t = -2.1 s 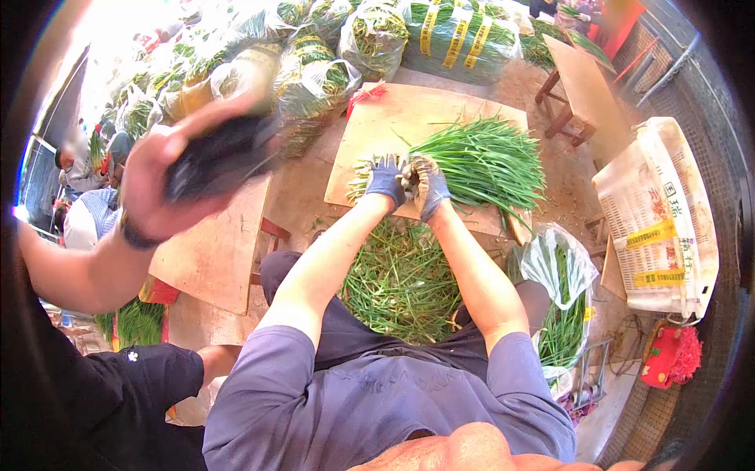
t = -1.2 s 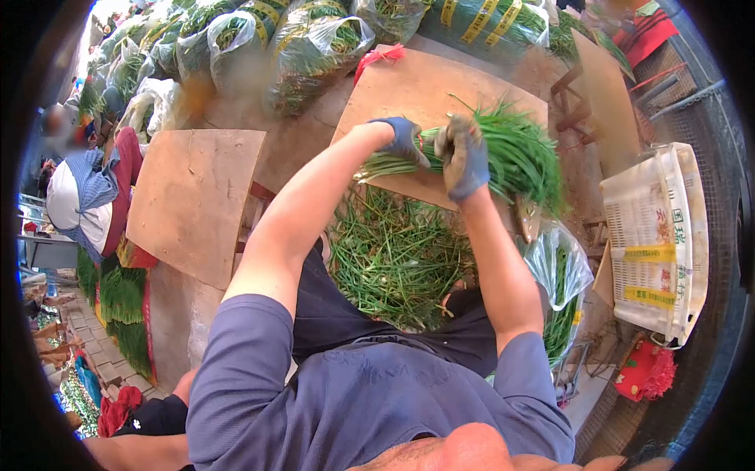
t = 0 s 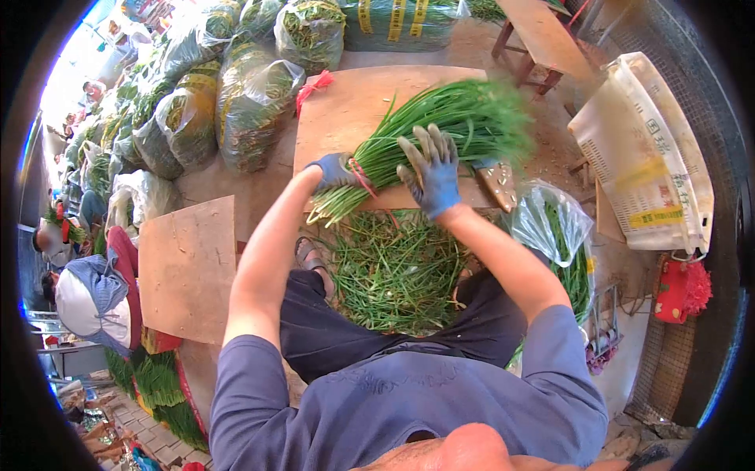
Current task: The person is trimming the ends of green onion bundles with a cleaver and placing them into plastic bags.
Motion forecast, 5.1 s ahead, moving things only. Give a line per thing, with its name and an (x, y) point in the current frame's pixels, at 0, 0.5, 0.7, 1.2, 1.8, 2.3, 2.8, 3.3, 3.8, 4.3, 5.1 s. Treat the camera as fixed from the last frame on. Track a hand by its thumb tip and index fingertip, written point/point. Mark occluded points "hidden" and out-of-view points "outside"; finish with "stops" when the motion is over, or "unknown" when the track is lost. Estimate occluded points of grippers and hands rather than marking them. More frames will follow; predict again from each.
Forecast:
green onion bundle tied with red string: (425, 135) (423, 137) (432, 130) (413, 147) (431, 142) (440, 135) (418, 140) (337, 154) (365, 153) (367, 148) (372, 144)
cleaver with wooden handle: (492, 177) (492, 177) (492, 177) (492, 177) (492, 177) (492, 177) (485, 163) (478, 151) (492, 173) (446, 172) (458, 163)
left hand: (368, 185)/(359, 174) (380, 204)/(356, 166) (373, 202)/(351, 159) (340, 183)/(338, 163) (349, 192)/(347, 160) (366, 181)/(362, 150) (378, 187)/(355, 159) (386, 173)/(398, 182) (427, 172)/(420, 125) (427, 170)/(431, 134) (421, 159)/(426, 137)
right hand: (402, 168)/(404, 139) (384, 144)/(382, 133) (387, 141)/(388, 123) (355, 217)/(354, 230) (377, 216)/(378, 214) (372, 156)/(359, 161) (391, 214)/(386, 209) (475, 182)/(482, 159) (484, 202)/(491, 184) (439, 209)/(449, 192) (452, 186)/(454, 181)

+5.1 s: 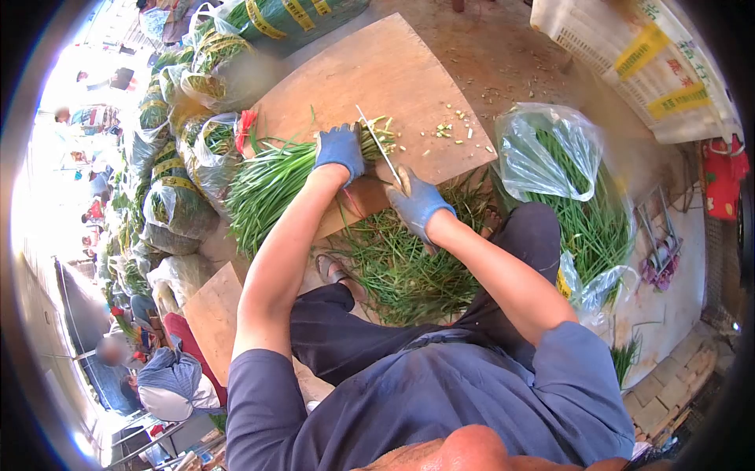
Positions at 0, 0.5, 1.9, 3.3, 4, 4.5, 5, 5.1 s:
green onion bundle tied with red string: (301, 171) (293, 176) (274, 200) (261, 214) (254, 223) (285, 197) (259, 184) (229, 205)
cleaver with wooden handle: (383, 153) (428, 114) (404, 99) (415, 108) stops
left hand: (360, 155)/(354, 129) (367, 161)/(351, 116) (283, 203)/(272, 188) (260, 217)/(247, 205) (262, 216)/(249, 204) (352, 189)/(337, 132) (285, 175)/(257, 125) (247, 196)/(217, 151)
right hand: (386, 184)/(395, 170) (417, 129)/(421, 140) (396, 142)/(388, 122) (321, 163)/(328, 155) (393, 261)/(407, 245) (387, 222)/(395, 201) (373, 268)/(376, 261) (381, 286)/(389, 271)

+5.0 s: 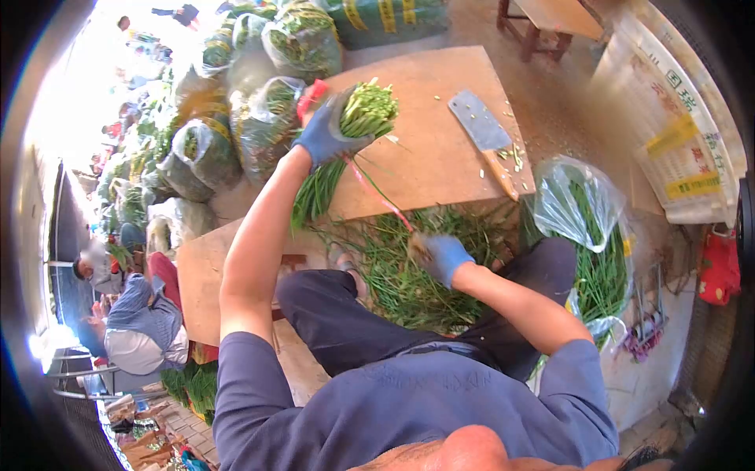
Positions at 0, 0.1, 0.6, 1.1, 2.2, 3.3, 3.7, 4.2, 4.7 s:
green onion bundle tied with red string: (342, 139) (318, 140) (312, 229) (373, 266) (377, 272) (525, 130) (605, 390) (469, 433) (504, 444)
left hand: (372, 139)/(359, 89) (340, 140)/(322, 92) (268, 282)/(247, 216) (300, 368)/(302, 281) (319, 343)/(308, 278) (643, 459)/(695, 249) (569, 130)/(566, 110) (564, 108)/(561, 96) (521, 87)/(505, 75)
right hand: (412, 253)/(416, 248) (418, 270)/(426, 260) (301, 289)/(298, 268) (418, 464)/(416, 431) (341, 365)/(357, 342) (548, 461)/(682, 399) outside/(638, 467) outside (549, 408)/(549, 411)

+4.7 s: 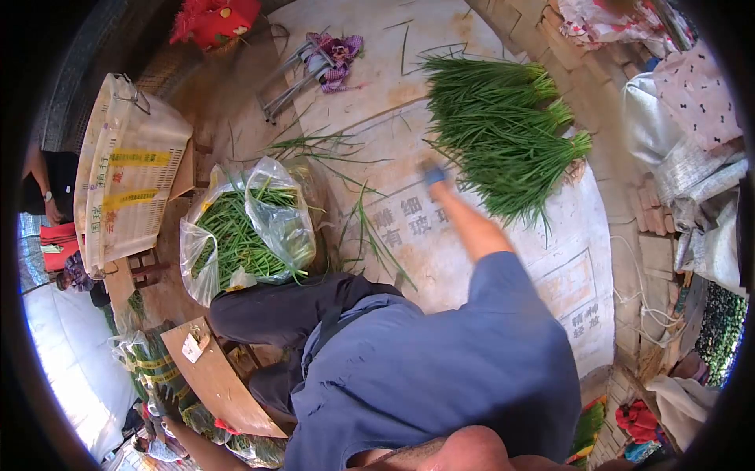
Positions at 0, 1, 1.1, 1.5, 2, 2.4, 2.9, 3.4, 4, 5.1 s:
clear plastic bag of green onions: (248, 230) (233, 252) (238, 244) (250, 245) (238, 252) (235, 254) (237, 246) (231, 252) (241, 244) (246, 254)
loose bunch of untrimmed green onions: hidden hidden hidden hidden hidden hidden hidden hidden (233, 246) (179, 249)
left hand: (149, 385)/(151, 379) (189, 366)/(184, 357) (184, 332)/(178, 323) (218, 278)/(197, 258) (140, 296)/(139, 297) (282, 286)/(281, 278) (287, 299)/(288, 297) (276, 302)/(273, 291) (279, 292)/(266, 273) (272, 294)/(273, 287)
right hand: (415, 169)/(426, 160) (241, 237)/(221, 235) (244, 235)/(227, 238) (339, 248)/(337, 237) (256, 205)/(242, 206) (238, 255)/(237, 244) (285, 266)/(260, 267) (255, 233)/(227, 216) (279, 267)/(246, 263) (191, 234)/(197, 229)

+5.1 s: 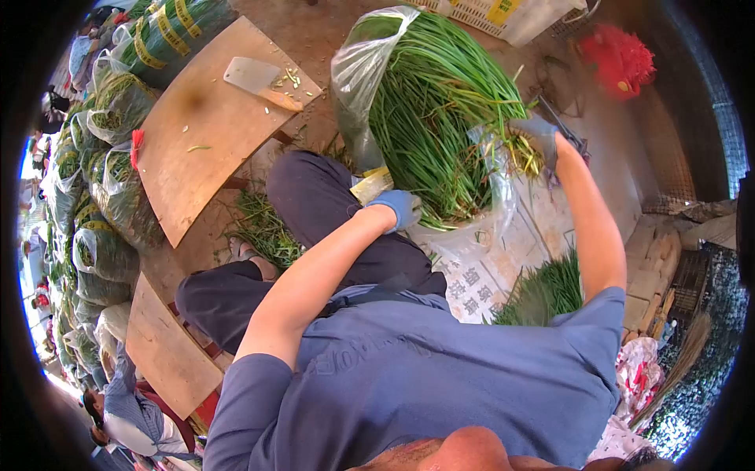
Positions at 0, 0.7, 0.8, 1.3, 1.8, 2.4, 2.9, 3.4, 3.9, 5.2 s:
clear plastic bag of green onions: (422, 147) (416, 112) stops
loose bunch of untrimmed green onions: (466, 88) (417, 175) (354, 171) (183, 232) (200, 204) (162, 209) (175, 199) (243, 182) (261, 200) (82, 316)
left hand: (419, 216)/(416, 207) (337, 103)/(419, 88) (271, 92)/(342, 64) (117, 204)/(132, 172) (147, 193)/(155, 175) (120, 206)/(133, 181) (194, 214)/(192, 193) (145, 276)/(142, 260) (199, 273)/(197, 261) unknown
right hand: (505, 126)/(500, 124) (455, 270)/(395, 272) (414, 268)/(355, 279) (247, 269)/(250, 265) (222, 195)/(222, 172) (220, 194)/(205, 183) (159, 239)/(160, 219) (236, 224)/(231, 218) (276, 223)/(271, 213) (216, 300)/(204, 265)

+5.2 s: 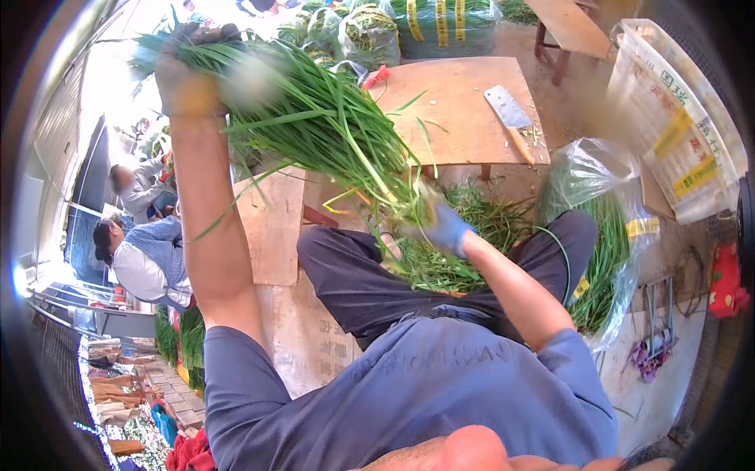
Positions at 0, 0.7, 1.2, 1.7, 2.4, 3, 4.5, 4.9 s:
loose bunch of untrimmed green onions: (301, 118) (298, 107) (292, 114) (320, 151) (274, 118) (283, 157) (328, 164) (327, 166)
left hand: (196, 37)/(202, 27) (169, 34)/(187, 27) (167, 65)/(185, 56) (174, 92)/(178, 91) (162, 85)/(167, 108) (134, 121)/(150, 139) (187, 109)/(202, 128) (205, 106)/(222, 128)
right hand: (403, 229)/(409, 199) (378, 210)/(374, 206) (446, 211)/(433, 208) (428, 196)/(401, 176) (453, 267)/(455, 241) (479, 200)/(471, 203) (419, 212)/(406, 186) (421, 157)/(415, 151)

